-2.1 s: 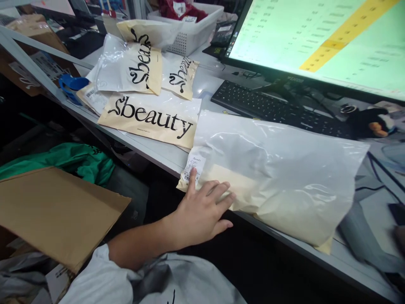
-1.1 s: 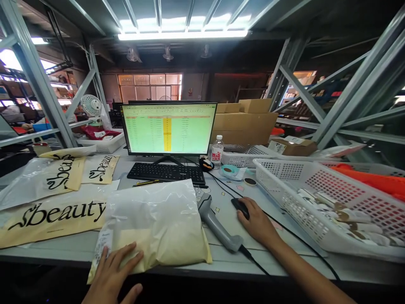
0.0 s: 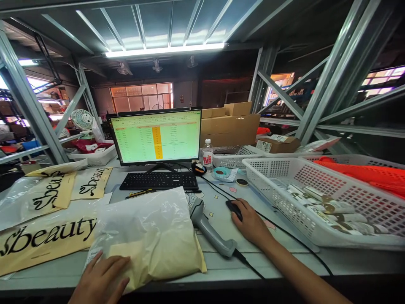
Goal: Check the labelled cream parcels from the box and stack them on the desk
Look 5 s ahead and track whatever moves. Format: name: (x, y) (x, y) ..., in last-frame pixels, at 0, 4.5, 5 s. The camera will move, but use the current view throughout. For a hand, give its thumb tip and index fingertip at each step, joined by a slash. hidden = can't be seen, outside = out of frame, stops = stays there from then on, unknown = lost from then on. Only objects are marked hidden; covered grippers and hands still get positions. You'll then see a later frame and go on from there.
flat cream parcel with barcode label: (37, 197) hidden (139, 230)
right hand: (233, 211)/(230, 203) (225, 214)/(226, 204) (225, 214)/(226, 205)

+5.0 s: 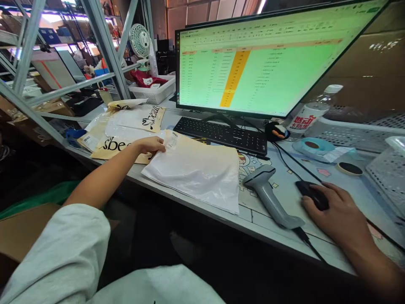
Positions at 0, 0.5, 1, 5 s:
flat cream parcel with barcode label: (195, 171) (162, 144) (190, 166) (190, 168)
left hand: (168, 151)/(166, 152) (212, 152)/(211, 158) (226, 231)/(225, 205) unknown
right hand: (304, 194)/(309, 185) (303, 195)/(307, 187) (303, 195)/(309, 187) (316, 195)/(314, 184)

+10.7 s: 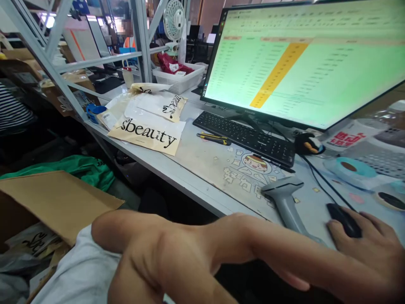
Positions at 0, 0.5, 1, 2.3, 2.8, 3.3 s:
large cream sbeauty parcel: (149, 133) (144, 130) (205, 128) (191, 171) (193, 154) (196, 131)

